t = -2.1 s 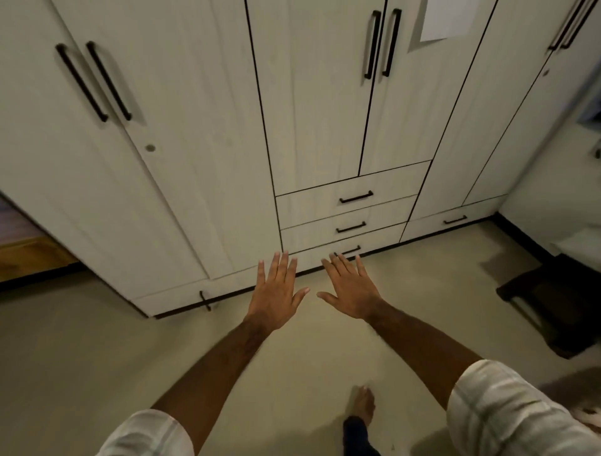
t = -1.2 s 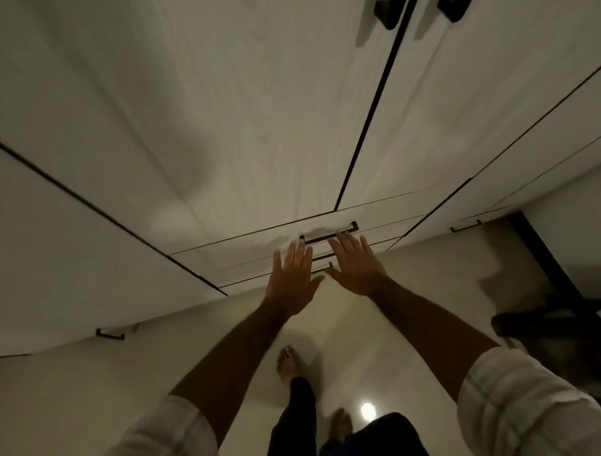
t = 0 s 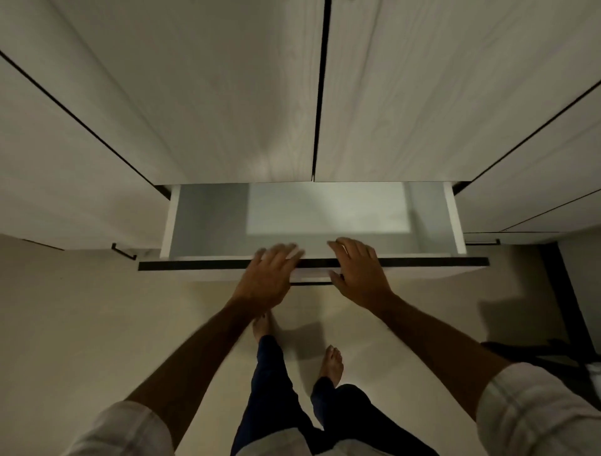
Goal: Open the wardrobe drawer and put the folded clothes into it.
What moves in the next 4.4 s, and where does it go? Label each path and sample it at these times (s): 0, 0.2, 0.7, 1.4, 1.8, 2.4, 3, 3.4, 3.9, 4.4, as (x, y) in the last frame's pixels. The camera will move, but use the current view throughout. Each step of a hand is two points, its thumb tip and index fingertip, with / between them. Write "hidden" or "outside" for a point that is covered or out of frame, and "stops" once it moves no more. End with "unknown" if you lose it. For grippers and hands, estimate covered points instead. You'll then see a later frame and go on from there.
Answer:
white wardrobe drawer with black handle: (313, 235) (314, 243) (316, 267) (317, 293) (318, 285) stops
left hand: (285, 281)/(291, 254) (288, 295)/(283, 282) (289, 347)/(284, 341) (288, 409)/(280, 402) (276, 437)/(262, 389) outside outside outside outside outside
right hand: (333, 274)/(335, 251) (340, 295)/(346, 287) (344, 345)/(344, 341) (346, 411)/(347, 404) (317, 437)/(319, 382) outside outside outside outside outside

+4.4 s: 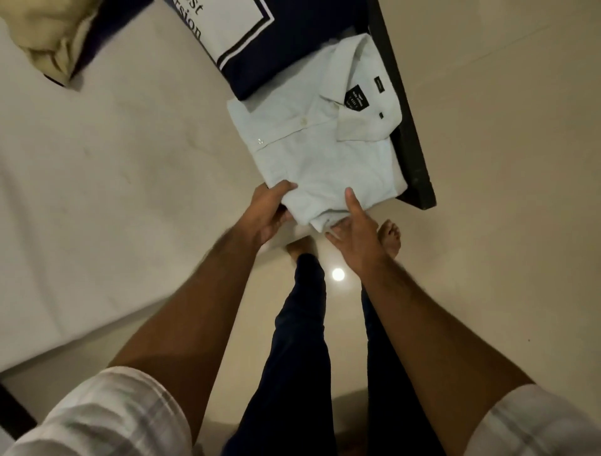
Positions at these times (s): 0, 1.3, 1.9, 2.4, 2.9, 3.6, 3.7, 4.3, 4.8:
folded pale blue collared shirt: (319, 141) outside outside outside outside outside outside outside outside

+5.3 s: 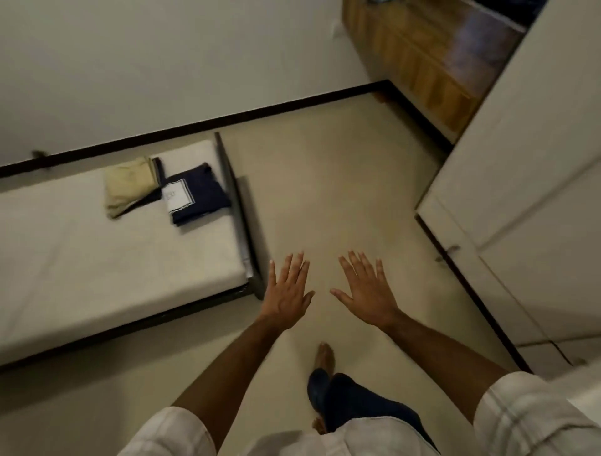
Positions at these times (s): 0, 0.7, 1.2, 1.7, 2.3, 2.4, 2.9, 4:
folded navy printed T-shirt bundle: (194, 195) (194, 195) (194, 196) (191, 200) (193, 236) (195, 238) (197, 237) (469, 366)
left hand: (312, 291)/(302, 262) (158, 224)/(156, 219) (173, 204)/(166, 216) (176, 208)/(178, 208) (156, 216)/(165, 227) (166, 219)/(173, 232) (163, 221)/(174, 237) (455, 306)/(451, 313)
right hand: (332, 287)/(342, 255) (187, 214)/(203, 206) (186, 213)/(198, 215) (190, 201)/(192, 206) (200, 230)/(205, 238) (200, 231)/(203, 239) (200, 231)/(208, 239) (562, 433)/(539, 423)

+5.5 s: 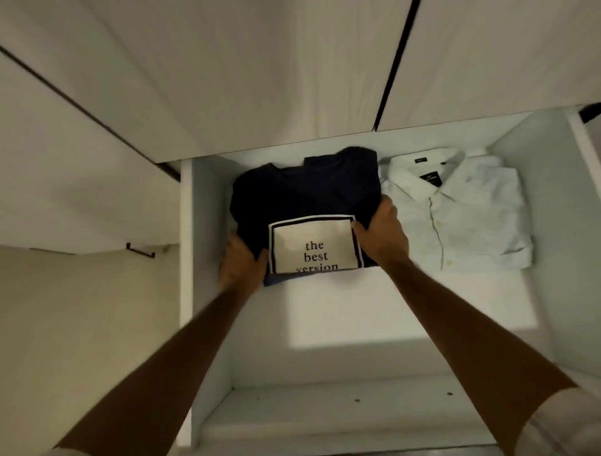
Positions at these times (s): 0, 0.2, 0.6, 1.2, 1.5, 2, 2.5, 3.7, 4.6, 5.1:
left hand: (269, 256)/(240, 234) (257, 328)/(240, 283) outside outside outside outside outside outside outside unknown
right hand: (349, 228)/(376, 204) (307, 305)/(325, 255) outside outside outside outside outside outside outside outside

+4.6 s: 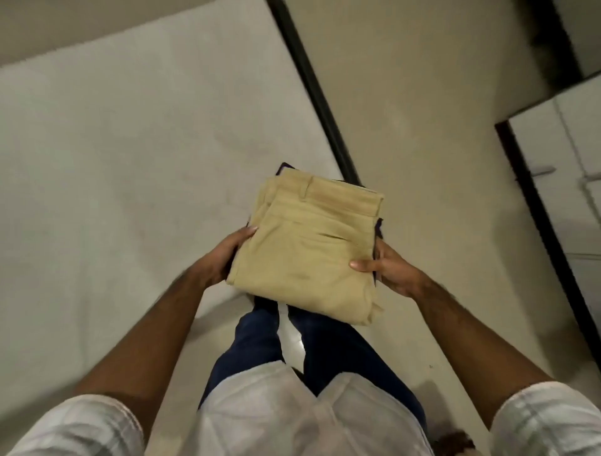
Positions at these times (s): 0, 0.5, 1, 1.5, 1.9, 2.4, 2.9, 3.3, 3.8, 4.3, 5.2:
folded khaki and navy trousers stack: (310, 244) (476, 351) outside outside outside outside outside outside outside outside outside
left hand: (267, 229)/(274, 231) (503, 360)/(451, 301) outside outside outside outside outside outside outside outside outside
right hand: (353, 273)/(350, 240) (532, 395)/(510, 364) outside outside outside outside outside outside outside outside outside

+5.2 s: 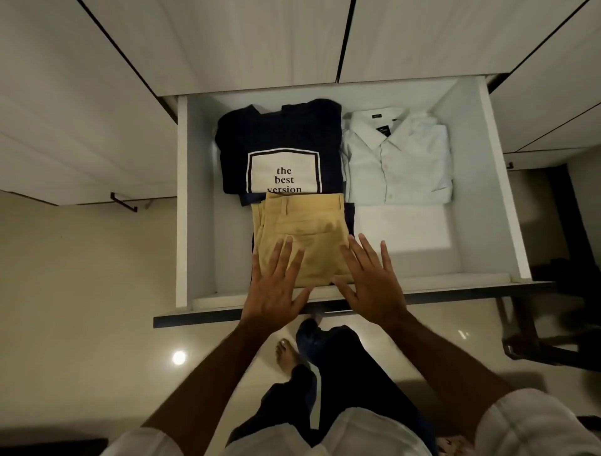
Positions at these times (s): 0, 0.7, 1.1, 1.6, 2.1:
white wardrobe drawer with black handle: (349, 207) (340, 155) (325, 122) (321, 112) (332, 109)
left hand: (312, 283)/(300, 248) (297, 169)/(291, 133) (292, 100)/(277, 61) (271, 104)/(278, 66) (278, 111)/(279, 64)
right hand: (336, 277)/(345, 245) (329, 161)/(342, 126) (312, 120)/(331, 61) (332, 93)/(329, 60) (348, 104)/(330, 61)

